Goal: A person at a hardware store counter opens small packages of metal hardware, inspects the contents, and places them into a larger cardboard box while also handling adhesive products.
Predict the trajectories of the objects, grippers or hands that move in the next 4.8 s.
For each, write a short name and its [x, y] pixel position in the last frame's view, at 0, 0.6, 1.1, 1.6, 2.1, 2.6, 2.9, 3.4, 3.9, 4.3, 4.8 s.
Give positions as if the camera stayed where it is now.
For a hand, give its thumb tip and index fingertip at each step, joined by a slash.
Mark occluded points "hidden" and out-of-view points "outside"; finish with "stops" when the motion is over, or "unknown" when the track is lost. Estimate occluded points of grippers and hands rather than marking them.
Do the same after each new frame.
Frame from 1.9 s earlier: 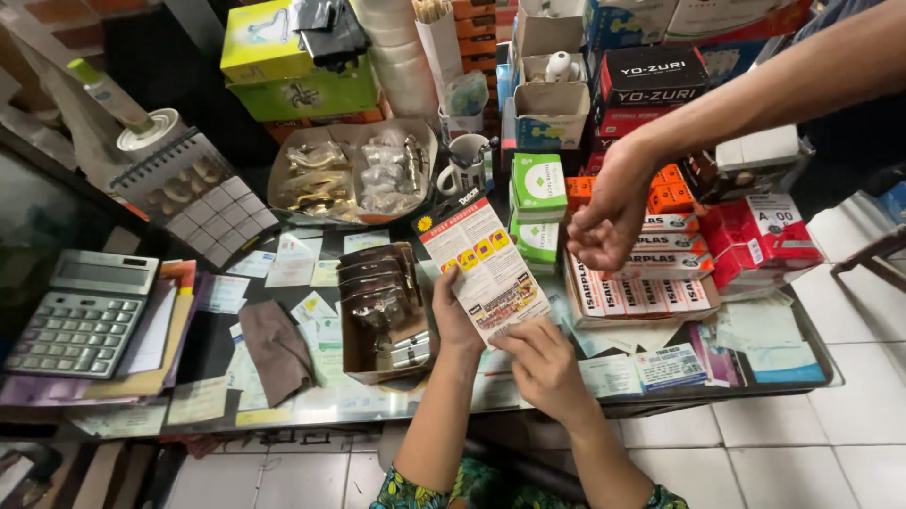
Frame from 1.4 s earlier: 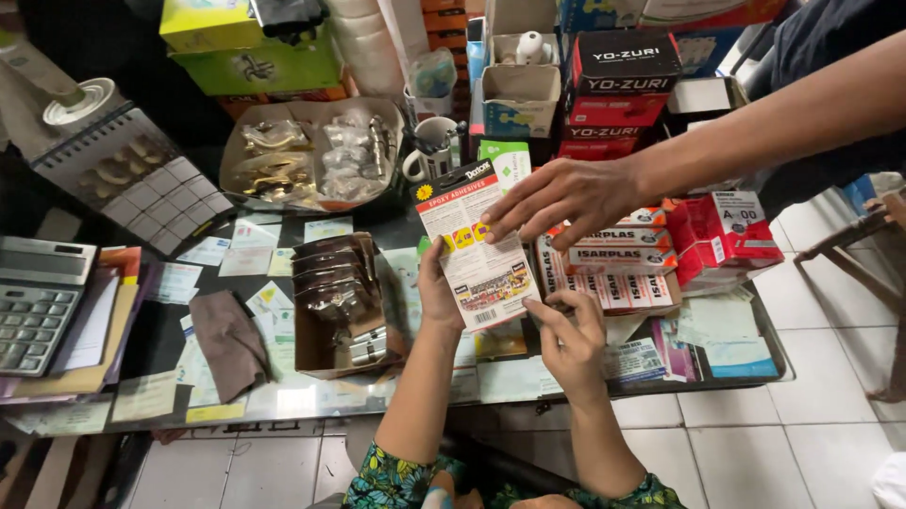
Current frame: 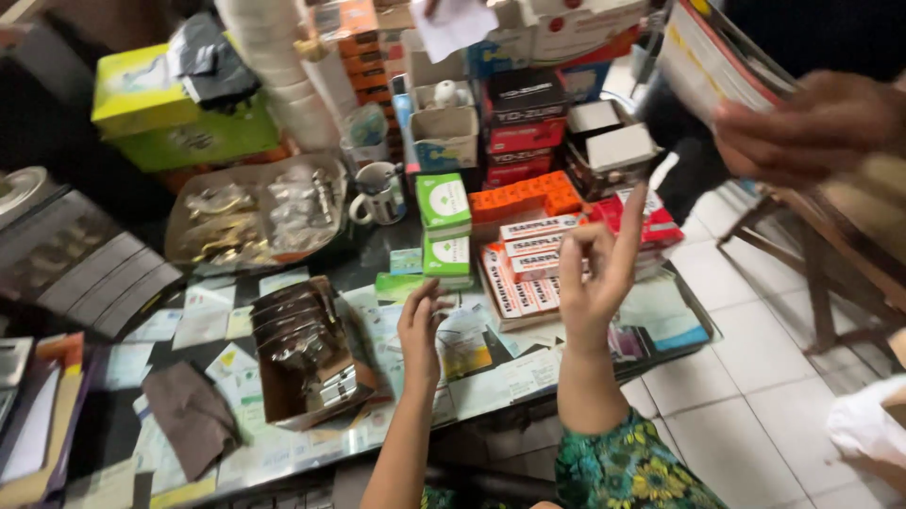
brown cloth: [190, 417] [190, 417] [190, 417] [190, 417] [190, 417] [190, 417] [190, 417] [184, 394] [209, 400] [239, 425] [209, 399]
blue pen: hidden [424, 315] [424, 315] [424, 312] [450, 334] [427, 293] [427, 294] [427, 294] [427, 294] [427, 294] hidden
left hand: [427, 300]/[434, 282] [420, 341]/[427, 330] [419, 352]/[429, 343] [430, 367]/[438, 356] [436, 383]/[443, 375] [429, 377]/[437, 370] [419, 393]/[424, 390] [226, 393]/[174, 360] [210, 418]/[179, 379] [186, 464]/[221, 406] [172, 371]/[191, 366]
right hand: [573, 237]/[646, 193] [482, 138]/[493, 130] [532, 100]/[604, 50] [413, 307]/[412, 298] [440, 353]/[444, 335] [416, 321]/[417, 312] [402, 330]/[387, 321] [391, 378]/[387, 340] [388, 361]/[390, 332] [386, 357]/[388, 330] [164, 330]/[168, 296]

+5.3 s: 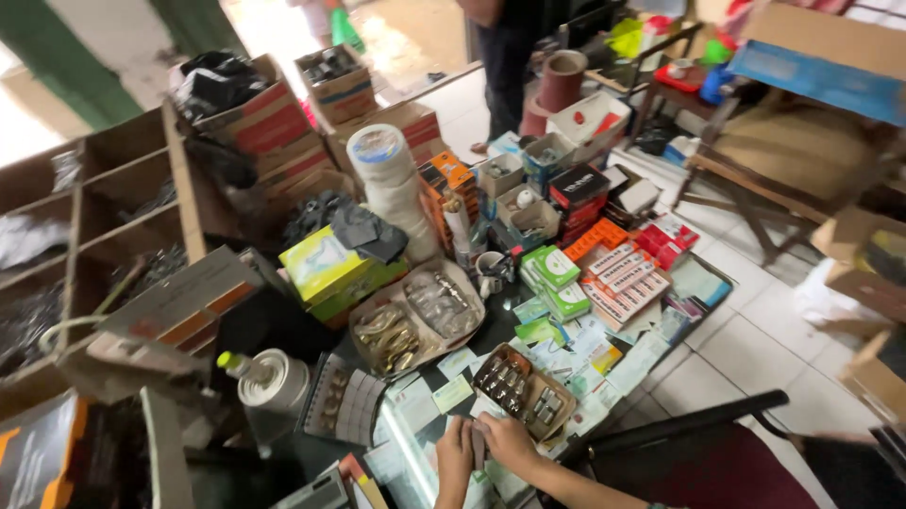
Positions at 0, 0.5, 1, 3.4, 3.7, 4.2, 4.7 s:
brown cloth: [474, 441] [493, 428] hidden hidden hidden hidden hidden
left hand: [466, 423]/[471, 432] [487, 411]/[484, 407] [646, 444]/[643, 410] unknown
right hand: [476, 424]/[481, 427] [584, 433]/[580, 423] outside unknown

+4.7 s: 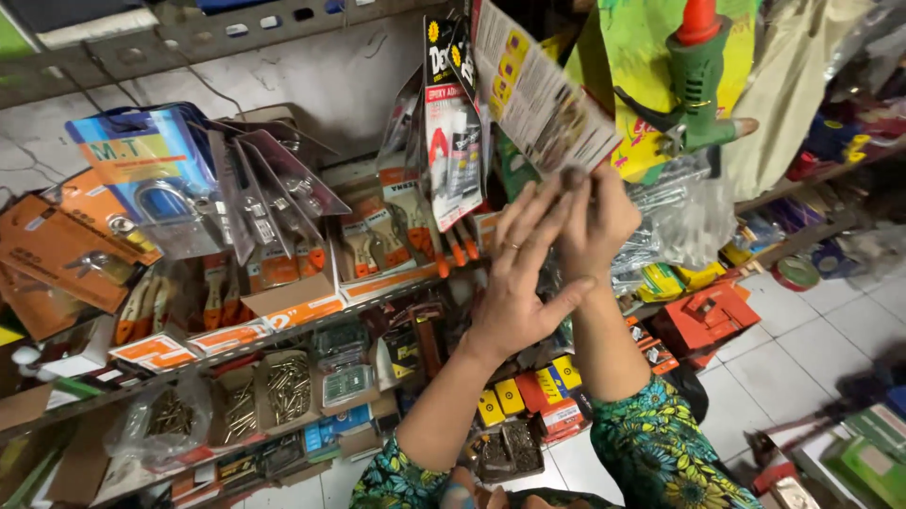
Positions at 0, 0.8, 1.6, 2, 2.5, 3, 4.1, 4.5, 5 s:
bunch of Dextone epoxy packs: [450, 130] [420, 115] hidden hidden hidden hidden hidden hidden hidden
left hand: [594, 276]/[566, 197] [496, 214]/[470, 179] outside outside outside outside unknown
right hand: [574, 172]/[571, 169] [585, 164]/[581, 168] outside outside outside unknown

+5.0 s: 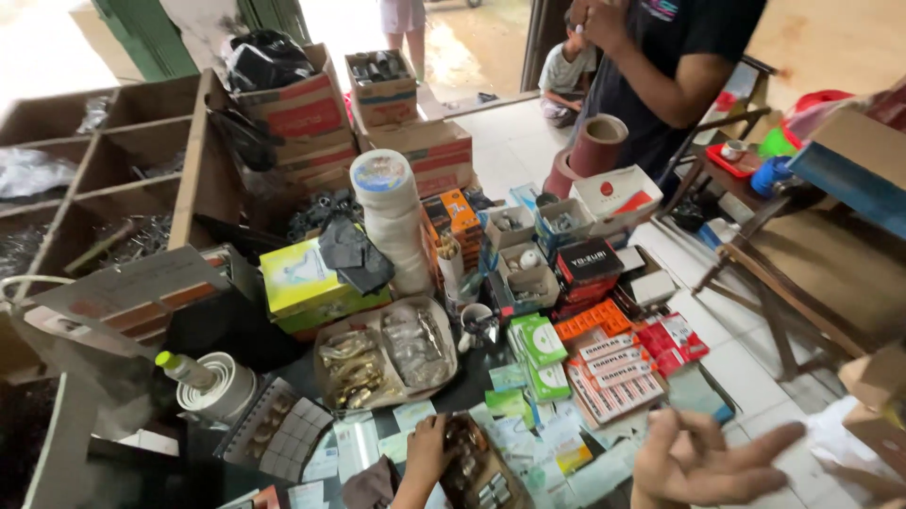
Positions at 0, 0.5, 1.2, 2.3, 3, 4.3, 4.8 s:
brown cloth: [369, 486] [369, 486] [369, 486] [369, 486] [381, 488] [375, 503] outside
small cardboard box of metal latches: [478, 467] [468, 454] [472, 475] [439, 445] stops
carded metal latch packets: hidden hidden [475, 483] [442, 454] [446, 461] stops
left hand: [461, 448]/[445, 416] [453, 464]/[445, 420] [453, 486]/[415, 460] [409, 440]/[395, 415] outside/[372, 475] outside/[368, 481] outside
right hand: [683, 418]/[783, 475] [573, 344]/[591, 331] [498, 443]/[497, 420] [449, 429]/[445, 413] [485, 401]/[475, 378] outside outside

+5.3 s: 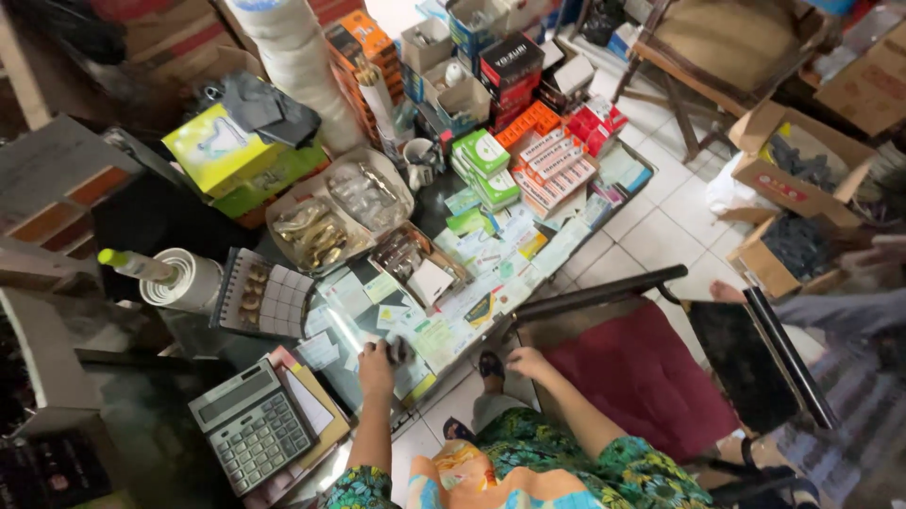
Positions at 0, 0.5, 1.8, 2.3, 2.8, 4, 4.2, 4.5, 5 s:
brown cloth: [396, 351] [475, 283] [478, 256] [485, 260] stops
carded metal latch packets: [428, 279] [428, 279] [428, 279] [428, 279] [415, 273] [409, 259] stops
left hand: [391, 357]/[387, 346] [446, 319]/[441, 298] [420, 283]/[385, 273] [418, 284]/[381, 270] [392, 271]/[370, 250] [396, 261]/[389, 243] [400, 256]/[388, 244] [396, 262]/[388, 247] [400, 256]/[388, 245]
right hand: [502, 366]/[504, 358] [486, 289]/[480, 269] [467, 259]/[466, 243] [451, 256]/[439, 247] [437, 276]/[433, 273] [427, 288]/[425, 288] [426, 287]/[425, 289] [430, 292]/[428, 290] [435, 291]/[431, 287]

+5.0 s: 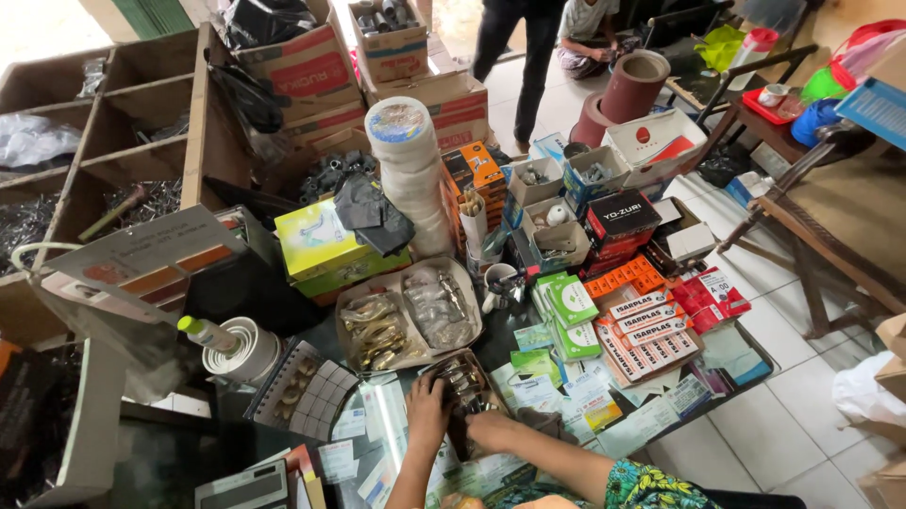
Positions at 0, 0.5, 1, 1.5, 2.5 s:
small cardboard box of metal latches: [464, 402] [469, 406] [481, 422] [472, 414] [473, 414]
blue banknote: hidden hidden [792, 65] [792, 65] [792, 418]
left hand: [453, 400]/[444, 384] [454, 401]/[446, 373] [496, 390]/[476, 354] [505, 401]/[473, 358] [503, 403]/[478, 362]
right hand: [480, 444]/[476, 435] [504, 395]/[496, 385] [576, 375]/[573, 371] [735, 322]/[730, 317] [783, 403]/[813, 395]

